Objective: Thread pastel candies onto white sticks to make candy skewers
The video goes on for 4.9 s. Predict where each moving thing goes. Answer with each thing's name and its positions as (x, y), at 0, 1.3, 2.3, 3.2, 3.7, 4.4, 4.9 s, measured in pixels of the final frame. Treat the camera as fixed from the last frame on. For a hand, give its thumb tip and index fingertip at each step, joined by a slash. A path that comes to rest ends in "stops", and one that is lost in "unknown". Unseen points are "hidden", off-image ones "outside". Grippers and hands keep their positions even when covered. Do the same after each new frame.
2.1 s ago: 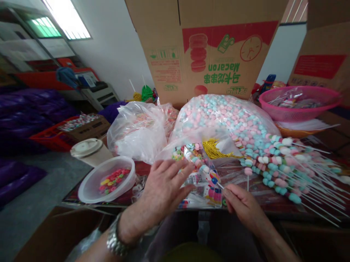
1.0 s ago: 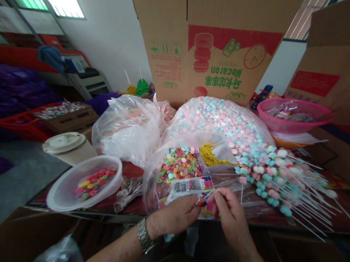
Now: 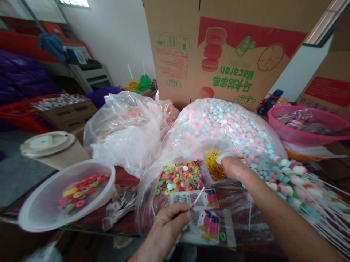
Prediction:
pastel candy skewer: (180, 231) outside outside (200, 247) (255, 245) hidden hidden
clear printed candy wrapper: (183, 226) outside outside (203, 242) (255, 241) hidden hidden
gold twist tie: hidden (207, 223) (201, 234) hidden hidden hidden hidden
clear printed candy wrapper: hidden hidden hidden hidden hidden (200, 207) (210, 227)
left hand: (196, 212)/(193, 217) (211, 234)/(210, 240) (203, 236)/(193, 232) outside/(199, 252) outside (197, 204)/(200, 204) (221, 238)/(217, 246)
right hand: (216, 163)/(216, 161) (210, 235)/(203, 226) (202, 247)/outside outside outside/(245, 248) (233, 230)/(235, 210) (226, 238)/(225, 246)

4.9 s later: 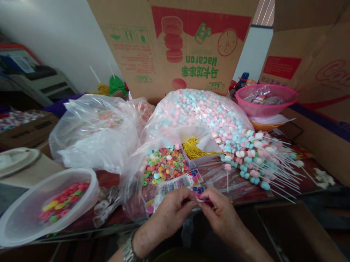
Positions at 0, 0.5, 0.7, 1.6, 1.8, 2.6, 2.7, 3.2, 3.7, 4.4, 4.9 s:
pastel candy skewer: hidden hidden (235, 169) (192, 193) (189, 197) (183, 192) (184, 190) (175, 173) (180, 172) (193, 210) (183, 228)
clear printed candy wrapper: (189, 196) (188, 181) (185, 184) (174, 171) (180, 178) (176, 180) (177, 180) (175, 173) (180, 172) (194, 210) (183, 230)
left hand: (198, 202)/(196, 209) (184, 191)/(189, 190) (180, 191)/(187, 186) (172, 168)/(175, 158) (181, 166)/(187, 167) (173, 163)/(178, 170) (176, 165)/(182, 172) (191, 176)/(196, 189) (199, 183)/(210, 199) (197, 209)/(199, 213) (201, 211)/(197, 219)
right hand: (201, 200)/(201, 206) (231, 170)/(231, 178) (241, 181)/(236, 179) (205, 209)/(209, 227) (194, 210)/(201, 229) (198, 210)/(191, 211) (195, 206)/(193, 217) (195, 206)/(189, 214) (197, 203)/(190, 207) (210, 207)/(217, 223) (198, 205)/(194, 214)

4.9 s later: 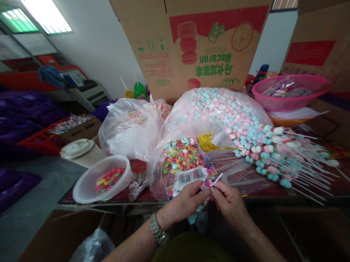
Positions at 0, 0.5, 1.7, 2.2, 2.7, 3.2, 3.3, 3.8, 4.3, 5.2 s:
pastel candy skewer: (198, 206) (184, 219) (184, 188) (194, 190) (193, 204) (195, 207) (193, 213) (196, 185) (181, 195) (320, 249)
clear printed candy wrapper: (198, 207) (185, 222) (184, 188) (195, 189) (193, 206) (194, 210) (193, 216) (194, 187) (182, 193) (320, 249)
gold twist tie: hidden hidden (213, 132) (198, 176) (200, 179) (201, 185) (199, 186) hidden hidden hidden
left hand: (213, 193)/(210, 200) (207, 210)/(202, 216) (191, 172)/(191, 175) (199, 181)/(202, 188) (203, 182)/(203, 192) (204, 188)/(203, 198) (205, 194)/(206, 202) (192, 180)/(186, 171) (177, 202)/(183, 199) (198, 174)/(195, 169)
right hand: (211, 189)/(208, 197) (208, 207)/(202, 204) (216, 133)/(214, 137) (203, 179)/(198, 158) (205, 184)/(201, 188) (204, 188)/(202, 188) (201, 195)/(200, 203) (204, 190)/(200, 196) (182, 197)/(188, 211) unknown

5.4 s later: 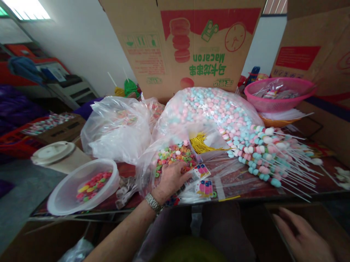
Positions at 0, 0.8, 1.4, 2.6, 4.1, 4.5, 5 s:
pastel candy skewer: hidden hidden hidden hidden (218, 177) (192, 175) (184, 163)
clear printed candy wrapper: (194, 173) (191, 173) (191, 174) (201, 180) (198, 161) (190, 172) (184, 163)
left hand: (191, 175)/(188, 172) (193, 176)/(191, 173) (186, 172)/(189, 172) (203, 174)/(201, 185) (178, 162)/(161, 144) (198, 162)/(203, 168) (201, 173)/(208, 189)
right hand: (278, 214)/(278, 212) (207, 173)/(207, 167) (205, 179)/(211, 162) (243, 154)/(240, 170) (236, 196)/(229, 198) (202, 194)/(206, 210) (201, 198)/(192, 200)

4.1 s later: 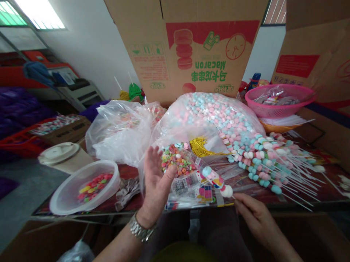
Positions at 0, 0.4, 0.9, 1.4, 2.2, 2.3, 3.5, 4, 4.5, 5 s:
pastel candy skewer: (217, 181) (191, 179) (183, 166) (187, 190) (181, 222) (180, 229) (174, 196) (185, 199) (181, 230) (175, 201)
clear printed candy wrapper: (198, 164) (189, 175) (183, 166) (190, 190) (181, 224) (180, 231) (174, 196) (185, 199) (180, 233) (174, 197)
gold twist tie: hidden hidden hidden hidden hidden hidden (207, 139) (188, 184) (191, 207) (185, 211)
left hand: (177, 165)/(161, 147) (197, 165)/(202, 171) (200, 176)/(207, 193) (191, 196)/(191, 187) (203, 207)/(199, 222) (204, 215)/(199, 230) (182, 179)/(183, 181) (191, 190)/(193, 197) (189, 212)/(196, 214) (147, 175)/(172, 176)
right hand: (235, 201)/(228, 203) (200, 198)/(204, 214) (199, 202)/(191, 204) (220, 202)/(229, 220) (205, 203)/(195, 193) (205, 211)/(195, 204) (210, 141)/(209, 145) (193, 186)/(191, 165) (188, 217)/(184, 217) (182, 216)/(178, 221)

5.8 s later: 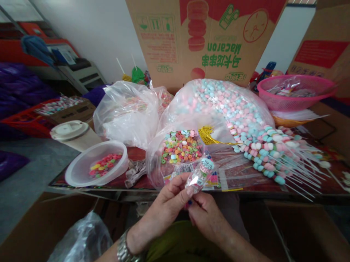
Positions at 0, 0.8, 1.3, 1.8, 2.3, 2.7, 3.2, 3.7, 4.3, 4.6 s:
pastel candy skewer: (199, 177) (301, 239) hidden hidden hidden hidden hidden hidden hidden hidden
clear printed candy wrapper: (200, 175) (301, 239) hidden hidden hidden hidden hidden hidden hidden hidden
pastel candy skewer: hidden hidden hidden hidden hidden (275, 129) (234, 170) (238, 183) stops
clear printed candy wrapper: hidden (199, 162) (196, 158) (203, 166) (218, 166) (201, 162) (200, 165) (203, 173) (205, 172) (207, 175)
left hand: (196, 191)/(199, 179) (201, 164)/(195, 161) (193, 157)/(195, 159) (210, 170)/(207, 174) (216, 167)/(213, 172) (197, 163)/(204, 159) (198, 162)/(197, 172) (203, 168)/(196, 178) (203, 166)/(198, 178) (206, 168)/(198, 179)

